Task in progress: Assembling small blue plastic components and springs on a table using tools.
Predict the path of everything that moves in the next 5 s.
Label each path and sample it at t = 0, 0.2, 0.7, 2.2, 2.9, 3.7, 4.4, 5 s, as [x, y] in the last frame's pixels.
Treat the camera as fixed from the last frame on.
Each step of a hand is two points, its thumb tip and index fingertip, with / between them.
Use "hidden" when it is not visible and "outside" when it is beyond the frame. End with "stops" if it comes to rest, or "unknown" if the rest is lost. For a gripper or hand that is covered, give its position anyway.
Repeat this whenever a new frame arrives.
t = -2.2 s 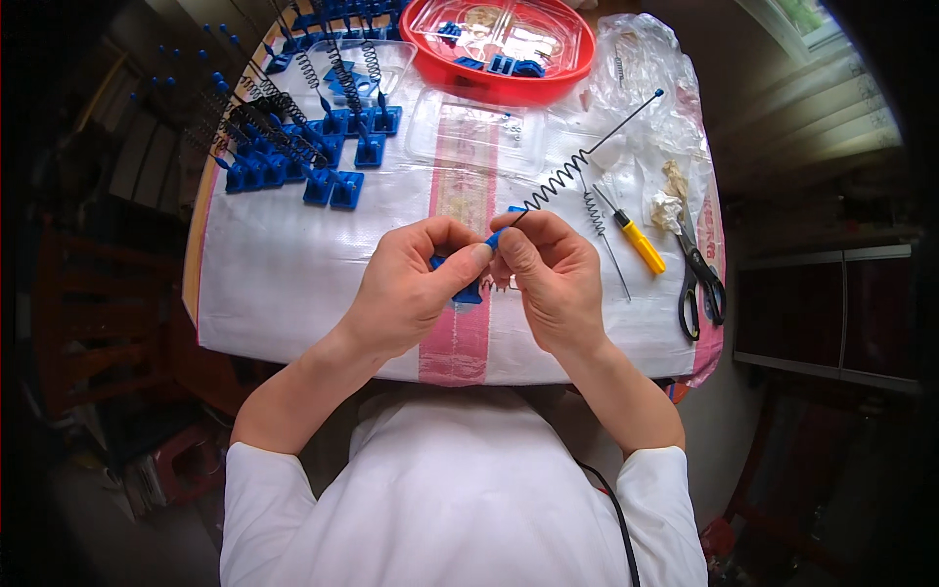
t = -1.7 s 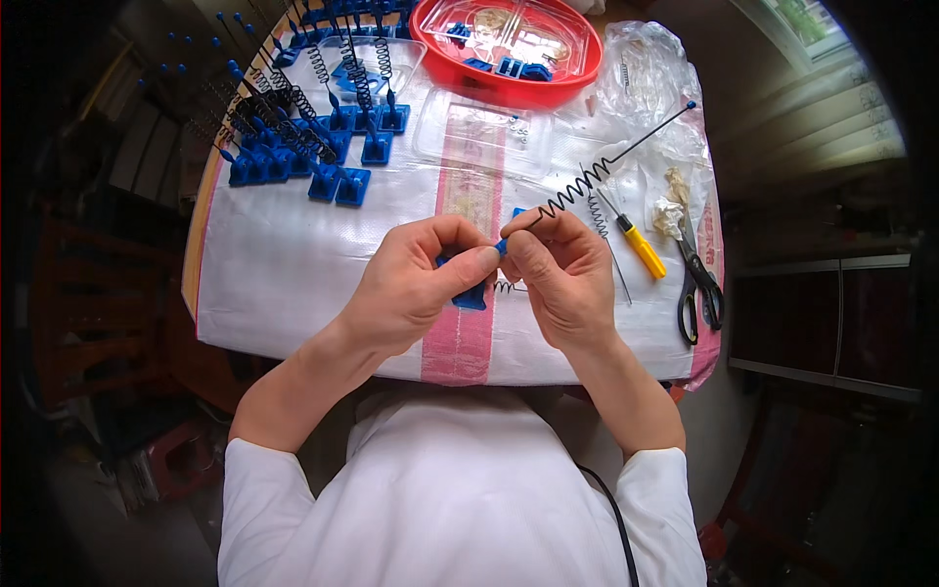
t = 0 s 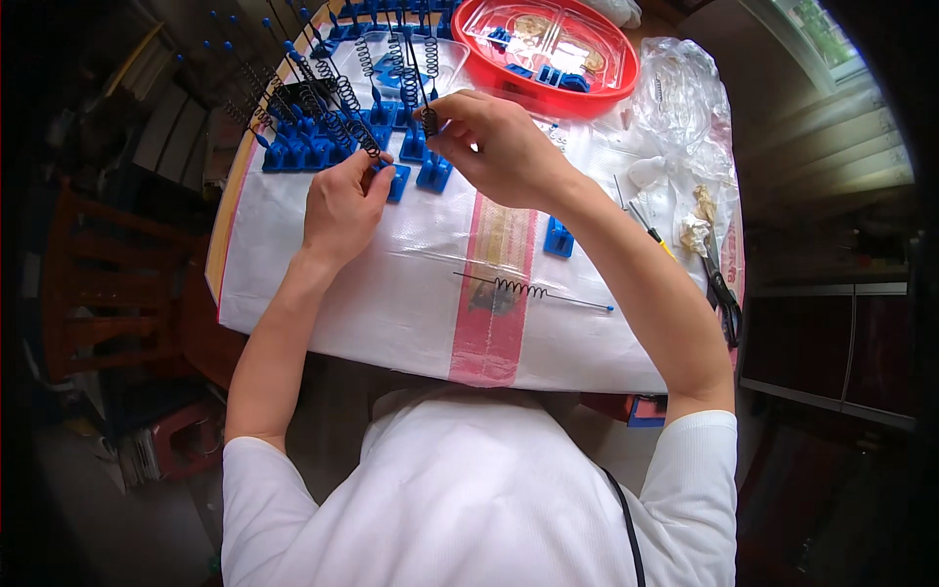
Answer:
black coiled wire with blue tip: [521, 289] [521, 289] [521, 289] [576, 151] [537, 177] [528, 170] [559, 145] [585, 161]
left hand: [388, 171]/[385, 160] [384, 169]/[385, 165] [385, 177]/[379, 160] [554, 178]/[557, 164] [535, 211]/[536, 199] [527, 205]/[528, 193] [537, 177]/[551, 165] [537, 177]/[545, 154]
right hand: [437, 142]/[429, 119] [468, 140]/[465, 100] [586, 164]/[588, 122] [621, 175]/[629, 167] [434, 62]/[429, 62] [442, 57]/[441, 50] [592, 211]/[589, 186] [589, 223]/[586, 205]

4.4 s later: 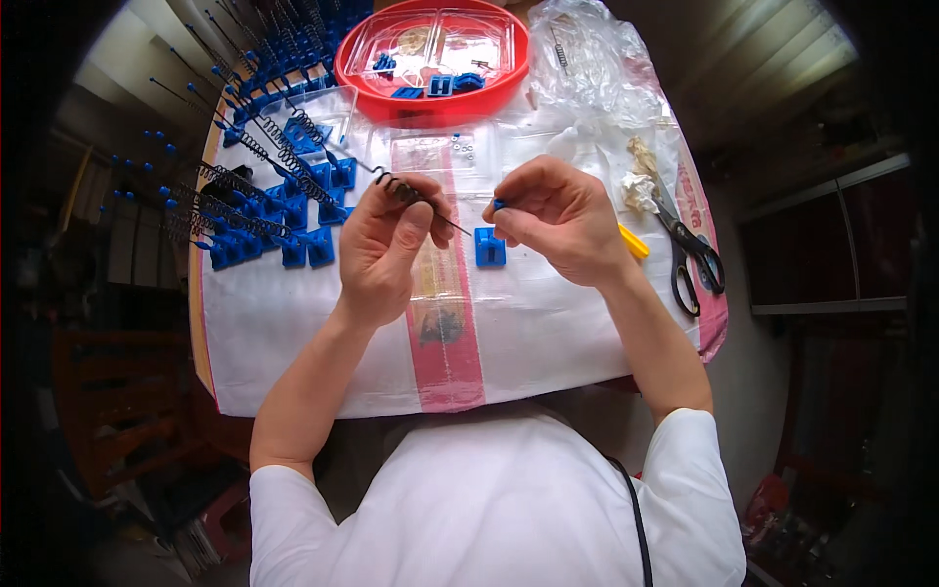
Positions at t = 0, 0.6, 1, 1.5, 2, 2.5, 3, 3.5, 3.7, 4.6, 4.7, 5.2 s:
black coiled wire with blue tip: [399, 188] [392, 206] [393, 204] [410, 207] [429, 207] [434, 159] [407, 151] [399, 165] [406, 169] [418, 168] [420, 173] [428, 182]
small blue plastic sleeve: [497, 205] [494, 221] [493, 221] [488, 232] [476, 218] [464, 180] [443, 170] [437, 181] [443, 184] [453, 191] [452, 194] [457, 197]
square blue plastic base: [490, 247] [490, 247] [490, 247] [490, 247] [490, 247] [483, 238] [478, 218] stops
translucent white glue bottle: hidden [566, 149] [566, 149] [566, 149] [566, 149] [566, 149] [566, 149] [580, 146] [575, 198] [613, 233] [612, 236] [605, 236]
left hand: [422, 210]/[436, 190] [408, 218]/[413, 189] [413, 215]/[417, 191] [431, 222]/[439, 195] [453, 224]/[458, 195] [452, 176]/[457, 153] [427, 166]/[428, 144] [423, 178]/[422, 156] [428, 182]/[426, 161] [439, 187]/[440, 163] [442, 192]/[440, 164] [449, 198]/[448, 177]
right hand: [498, 219]/[489, 193] [498, 232]/[492, 214] [496, 233]/[491, 214] [495, 243]/[485, 223] [492, 233]/[489, 206] [486, 244]/[491, 228] [568, 162]/[595, 146] [573, 156]/[595, 154] [575, 213]/[586, 200] [622, 242]/[624, 242] [624, 244]/[625, 243] [616, 247]/[619, 247]

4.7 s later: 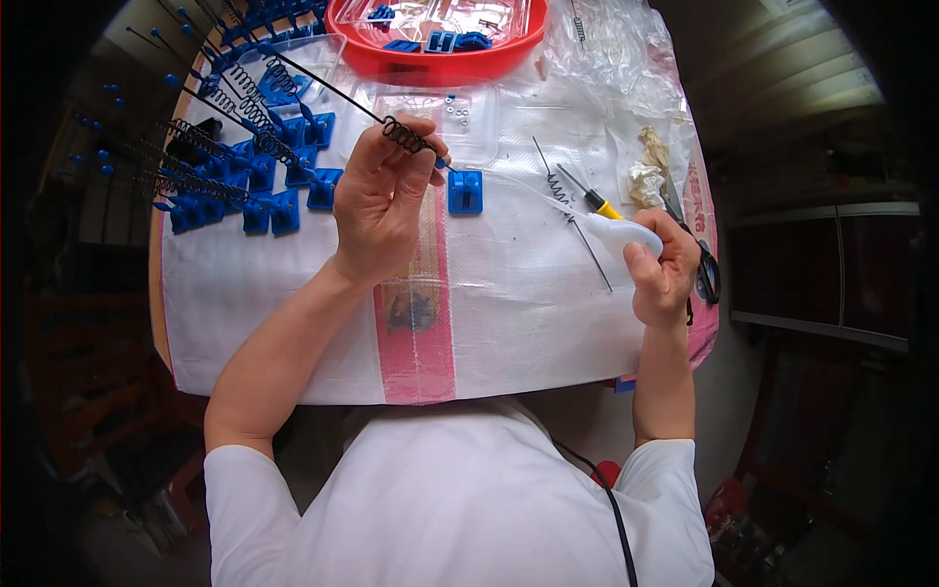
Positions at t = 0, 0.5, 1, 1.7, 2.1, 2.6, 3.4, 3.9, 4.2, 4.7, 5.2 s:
black coiled wire with blue tip: [403, 135] [413, 147] [415, 147] [413, 146] [413, 145] [410, 145] [411, 145] [414, 119] [445, 112] [459, 131] [463, 127]
small blue plastic sleeve: [440, 163] [445, 167] [446, 167] [445, 166] [445, 165] [446, 167] [447, 167] [449, 158] [464, 154] [468, 180] [470, 183]
translucent white glue bottle: [624, 236] [616, 235] [615, 234] [613, 235] [615, 235] [615, 235] [625, 230] [671, 179] [663, 152] [616, 134] [603, 137]
left hand: [429, 159]/[429, 127] [435, 167]/[437, 143] [437, 168]/[437, 146] [437, 166]/[437, 140] [437, 166]/[437, 139] [435, 165]/[435, 138] [438, 166]/[438, 139] [435, 153]/[445, 118] [452, 146]/[468, 113] [470, 162]/[480, 136] [474, 159]/[484, 132]
right hand: [628, 243]/[629, 242] [620, 246]/[622, 245] [620, 244]/[621, 245] [619, 244]/[620, 246] [621, 245]/[622, 245] [621, 245]/[621, 245] [633, 239]/[629, 239] [680, 189]/[659, 180] [651, 155]/[646, 141] [597, 137]/[612, 130] [593, 146]/[610, 133]

